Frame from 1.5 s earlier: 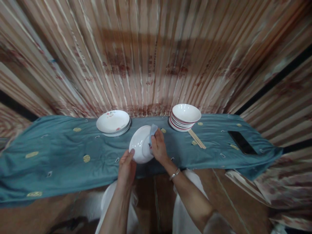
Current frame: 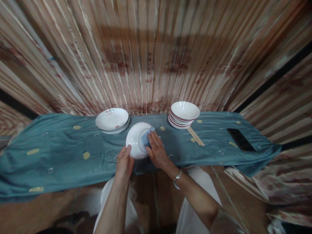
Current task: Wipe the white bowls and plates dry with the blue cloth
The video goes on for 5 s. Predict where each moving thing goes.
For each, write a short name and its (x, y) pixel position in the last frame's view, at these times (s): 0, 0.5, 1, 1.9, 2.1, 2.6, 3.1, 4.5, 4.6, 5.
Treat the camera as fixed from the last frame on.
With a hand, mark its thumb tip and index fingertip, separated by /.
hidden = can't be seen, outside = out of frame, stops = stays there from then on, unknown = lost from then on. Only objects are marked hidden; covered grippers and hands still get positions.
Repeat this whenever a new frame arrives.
white floral plate: (140, 140) (145, 139) (144, 141) (144, 141) (145, 140) (152, 143) (154, 149) (145, 146) stops
blue cloth: (147, 137) (138, 141) (148, 132) (160, 141) (162, 136) (166, 124) (152, 133) stops
left hand: (133, 144)/(133, 140) (137, 147)/(136, 144) (137, 147)/(137, 144) (130, 146)/(133, 143) (129, 145)/(135, 140) (131, 147)/(135, 145) (140, 150)/(140, 146) (134, 148)/(134, 148) (134, 148)/(134, 148) (137, 149)/(137, 150)
right hand: (147, 148)/(148, 134) (136, 154)/(131, 141) (148, 129)/(144, 122) (159, 129)/(157, 135) (162, 126)/(159, 133) (165, 122)/(168, 132) (150, 134)/(157, 141) (153, 134)/(151, 126) (156, 133)/(153, 126) (153, 137)/(153, 125)

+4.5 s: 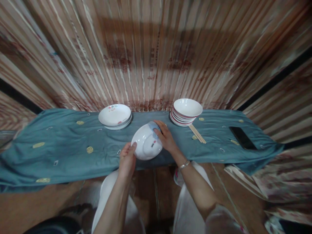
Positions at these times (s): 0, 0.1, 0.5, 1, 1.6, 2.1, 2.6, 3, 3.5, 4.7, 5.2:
white floral plate: (147, 142) (147, 141) (148, 142) (150, 142) (147, 141) (144, 137) (137, 135) (137, 133) (144, 136) (147, 144) (136, 136)
blue cloth: (154, 127) (157, 128) (156, 128) (146, 135) (158, 130) (160, 134) (155, 138) (151, 137) (160, 129) (150, 131) (147, 134)
left hand: (137, 143)/(137, 143) (137, 143)/(137, 143) (140, 144)/(139, 145) (141, 144)/(140, 145) (137, 143)/(137, 143) (130, 140)/(131, 140) (123, 139)/(123, 133) (122, 138)/(123, 131) (131, 140)/(132, 139) (137, 145)/(137, 144) (122, 141)/(124, 134)
right hand: (155, 130)/(153, 122) (158, 129)/(155, 122) (155, 133)/(155, 121) (143, 140)/(139, 129) (158, 128)/(154, 122) (159, 129)/(156, 124) (153, 138)/(157, 128) (149, 143)/(156, 130) (160, 132)/(161, 121) (153, 131)/(150, 122) (148, 141)/(153, 126)

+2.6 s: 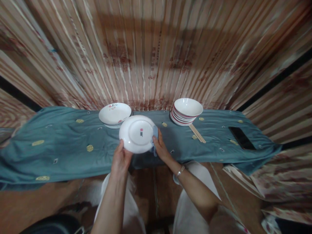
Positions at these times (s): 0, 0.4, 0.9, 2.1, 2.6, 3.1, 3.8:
white floral plate: (137, 134) (137, 132) (145, 135) (148, 142) (137, 135) (131, 134) (135, 136)
blue cloth: (156, 137) (152, 136) (160, 128) (151, 130) (148, 133) (136, 145) (140, 136)
left hand: (124, 138)/(124, 132) (123, 137)/(123, 130) (132, 139)/(133, 137) (138, 143)/(138, 143) (123, 139)/(124, 133) (117, 138)/(122, 132) (124, 139)/(126, 134)
right hand: (154, 137)/(157, 127) (150, 142)/(157, 129) (161, 131)/(162, 120) (154, 130)/(151, 121) (149, 140)/(153, 125) (138, 152)/(134, 139) (141, 143)/(142, 129)

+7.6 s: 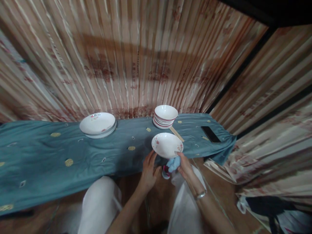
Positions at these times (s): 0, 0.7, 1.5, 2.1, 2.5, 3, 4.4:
white floral plate: (97, 123) (97, 123) (97, 123) (97, 123) (97, 125) (99, 125) (133, 150)
blue cloth: (173, 165) (190, 152) (177, 154) (123, 138) (115, 132) (118, 131) (129, 155)
left hand: (158, 166)/(158, 154) (165, 161)/(166, 150) (144, 160)/(143, 151) (110, 144)/(103, 140) (105, 137)/(98, 135) (104, 139)/(102, 136) (116, 144)/(124, 146)

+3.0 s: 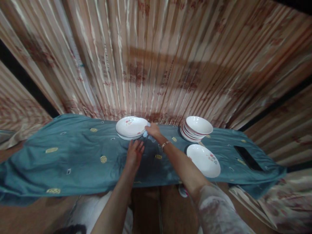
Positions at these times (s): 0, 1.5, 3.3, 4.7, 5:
white floral plate: (133, 126) (165, 158) hidden (167, 155) (168, 155)
blue cloth: (147, 135) (161, 163) (156, 147) (162, 160) (159, 151)
left hand: (137, 141)/(134, 138) (149, 149)/(153, 152) unknown
right hand: (147, 127)/(147, 129) (164, 174)/(156, 167) (156, 153)/(152, 148) (164, 168)/(159, 162) (161, 158)/(157, 153)

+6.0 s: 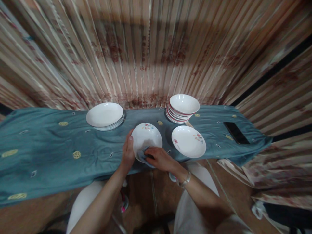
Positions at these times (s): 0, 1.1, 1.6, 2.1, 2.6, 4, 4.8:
blue cloth: (145, 155) (141, 128) (154, 129) (156, 137) (147, 154) (150, 152) (134, 136)
right hand: (146, 159)/(145, 160) (140, 131)/(138, 130) (151, 133)/(149, 132) (156, 143)/(154, 142) (151, 158)/(149, 156) (153, 155)/(152, 154) (137, 145)/(131, 135)

